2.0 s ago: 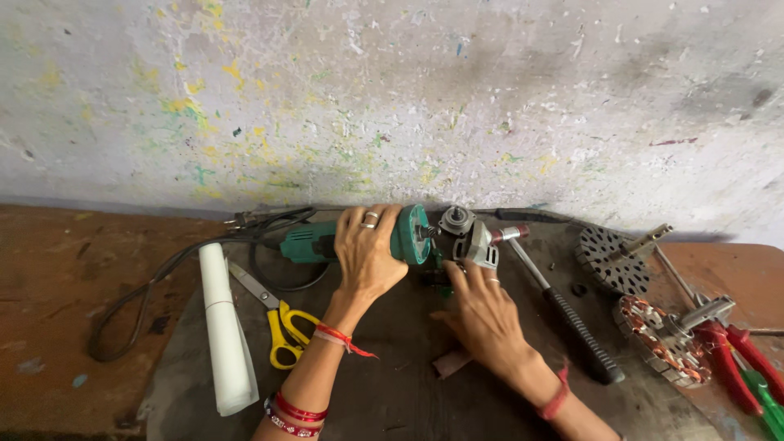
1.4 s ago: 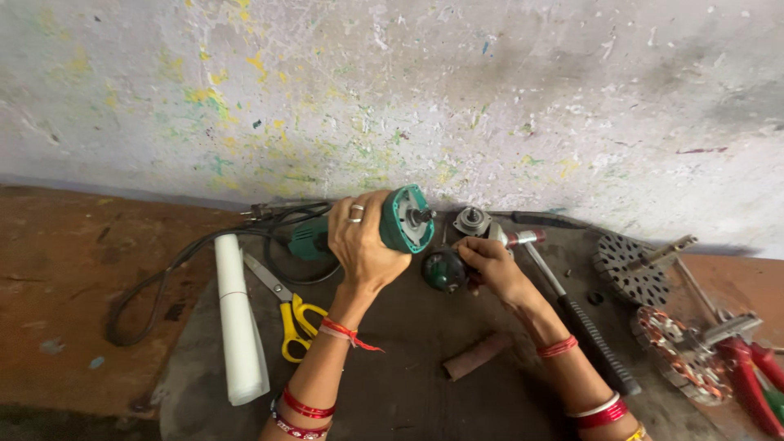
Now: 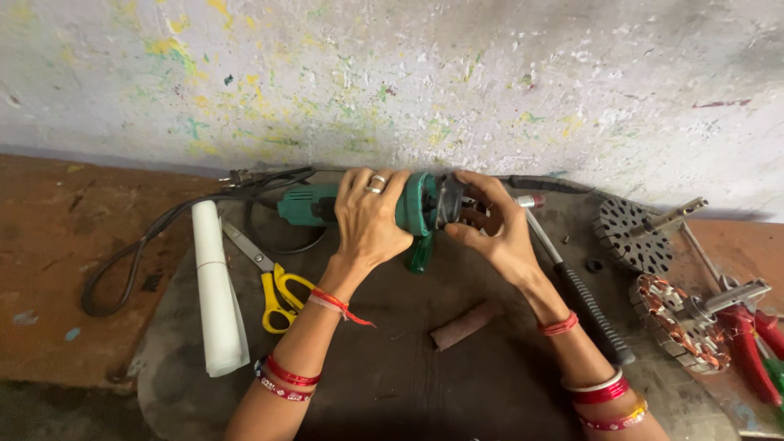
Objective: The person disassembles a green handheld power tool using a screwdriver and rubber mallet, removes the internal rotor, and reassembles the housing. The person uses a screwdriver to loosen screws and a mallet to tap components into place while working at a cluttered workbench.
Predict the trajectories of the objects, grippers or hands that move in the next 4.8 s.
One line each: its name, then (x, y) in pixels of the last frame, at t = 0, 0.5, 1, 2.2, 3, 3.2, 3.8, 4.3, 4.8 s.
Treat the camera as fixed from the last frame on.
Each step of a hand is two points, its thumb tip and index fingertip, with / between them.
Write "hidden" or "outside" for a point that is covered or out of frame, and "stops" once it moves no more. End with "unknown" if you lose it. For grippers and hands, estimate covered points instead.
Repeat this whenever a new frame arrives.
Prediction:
right hand: (453, 230)/(459, 175) (443, 234)/(451, 179) (443, 230)/(450, 175) (436, 222)/(445, 180) (441, 220)/(448, 182) (438, 232)/(445, 183) (442, 223)/(460, 187) (437, 227)/(447, 185) (442, 227)/(446, 189)

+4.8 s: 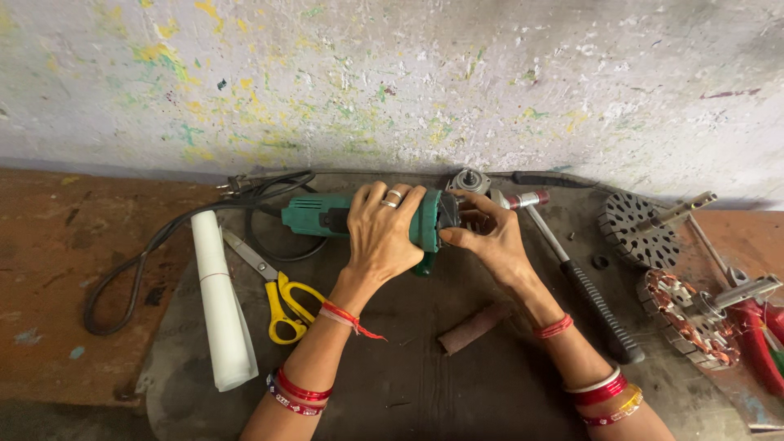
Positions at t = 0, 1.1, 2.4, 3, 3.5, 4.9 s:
round black plastic cover: (448, 214) (447, 216) (450, 232) (447, 226) (451, 230) (455, 234)
left hand: (417, 228)/(421, 191) (421, 227)/(421, 193) (408, 237)/(422, 200) (401, 244)/(407, 189) (392, 241)/(405, 189) (339, 255)/(333, 200)
right hand: (446, 235)/(449, 195) (443, 228)/(452, 194) (444, 269)/(443, 194) (438, 241)/(449, 205) (434, 279)/(449, 195) (427, 270)/(441, 196)

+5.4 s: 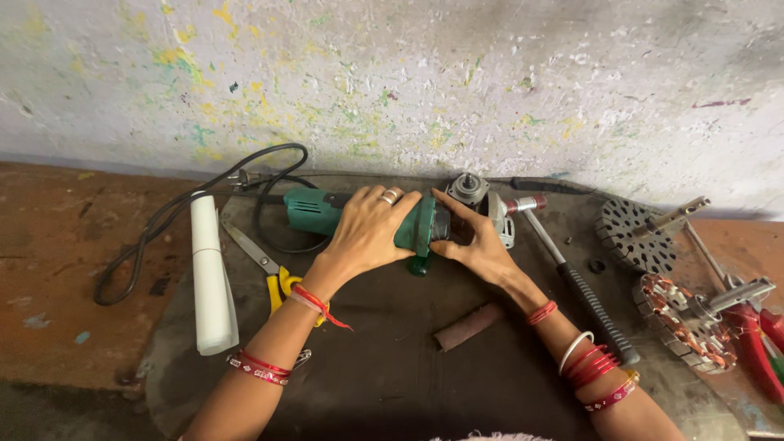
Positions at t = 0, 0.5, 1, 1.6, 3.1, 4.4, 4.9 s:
green angle grinder body: (361, 217) (361, 217) (360, 215) (362, 216) (348, 205) (358, 221) (355, 216)
round black plastic cover: (442, 223) (442, 222) (441, 219) (442, 223) (422, 205) (440, 235) (453, 216)
left hand: (413, 255)/(414, 193) (410, 247)/(416, 187) (407, 243)/(416, 189) (406, 244)/(414, 191) (406, 221)/(390, 177) (410, 241)/(413, 198) (402, 239)/(405, 191)
right hand: (435, 250)/(436, 192) (438, 246)/(437, 193) (435, 242)/(434, 192) (435, 251)/(434, 190) (426, 256)/(454, 182) (430, 259)/(446, 209) (440, 245)/(457, 192)

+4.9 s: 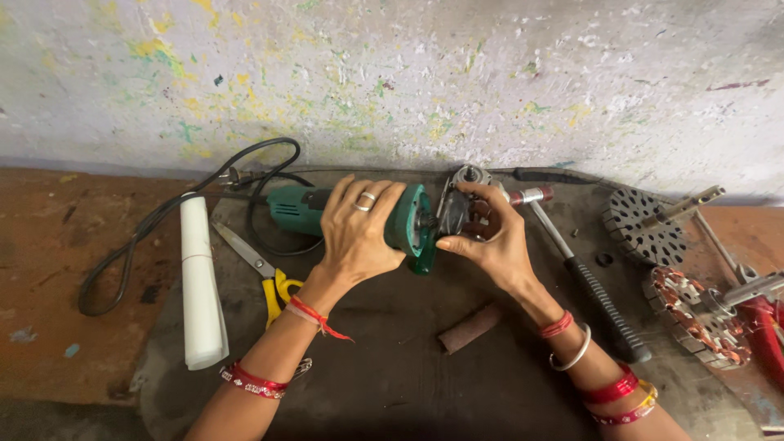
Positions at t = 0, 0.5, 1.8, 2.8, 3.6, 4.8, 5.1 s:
round black plastic cover: (453, 212) (431, 228) (433, 230) (430, 232) (429, 230) (432, 206) (428, 207)
right hand: (440, 243)/(458, 186) (419, 260)/(428, 201) (423, 264)/(440, 200) (420, 267)/(430, 218) (424, 263)/(445, 196) (464, 232)/(455, 222) (422, 261)/(428, 229)

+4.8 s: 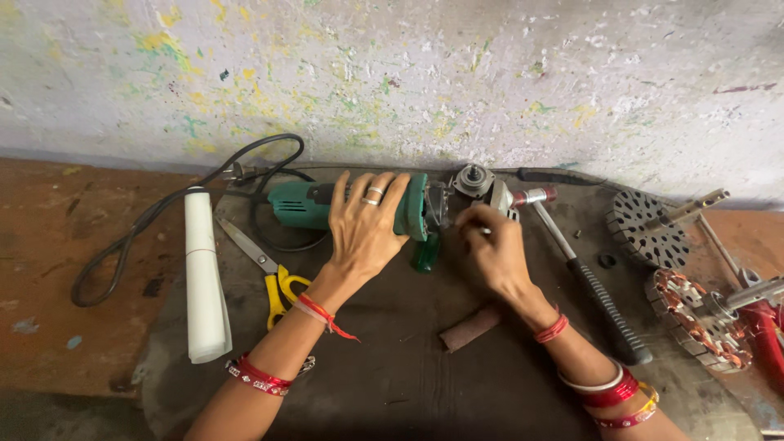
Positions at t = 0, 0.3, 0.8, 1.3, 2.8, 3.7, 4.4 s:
green angle grinder body: (348, 206) (346, 207) (349, 208) (354, 206) (344, 228) (355, 223) (357, 222)
round black plastic cover: (436, 206) (433, 206) (438, 210) (438, 222) (440, 234) (444, 230) (445, 230)
green-handled screwdriver: (428, 249) (428, 249) (460, 265) (493, 282) stops
left hand: (406, 235)/(405, 176) (404, 233)/(403, 174) (403, 233)/(408, 179) (402, 248)/(415, 184) (421, 276)/(419, 192) (433, 268)/(431, 197) (436, 267)/(433, 195)
right hand: (467, 232)/(459, 222) (426, 260)/(432, 228) (450, 283)/(457, 266) (445, 242)/(458, 186) (431, 268)/(430, 199) (442, 256)/(440, 205) (446, 236)/(442, 207)

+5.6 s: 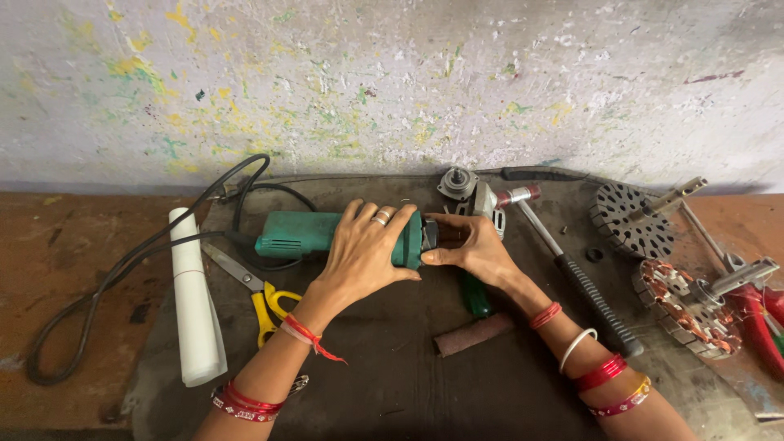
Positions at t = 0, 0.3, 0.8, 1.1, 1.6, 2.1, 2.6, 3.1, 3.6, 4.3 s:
right hand: (426, 261)/(428, 219) (424, 258)/(427, 215) (422, 266)/(422, 212) (423, 247)/(425, 209) (418, 263)/(425, 203) (414, 284)/(422, 206) (415, 283)/(422, 207) (414, 280)/(422, 207) (414, 280)/(421, 206) (424, 278)/(426, 210)

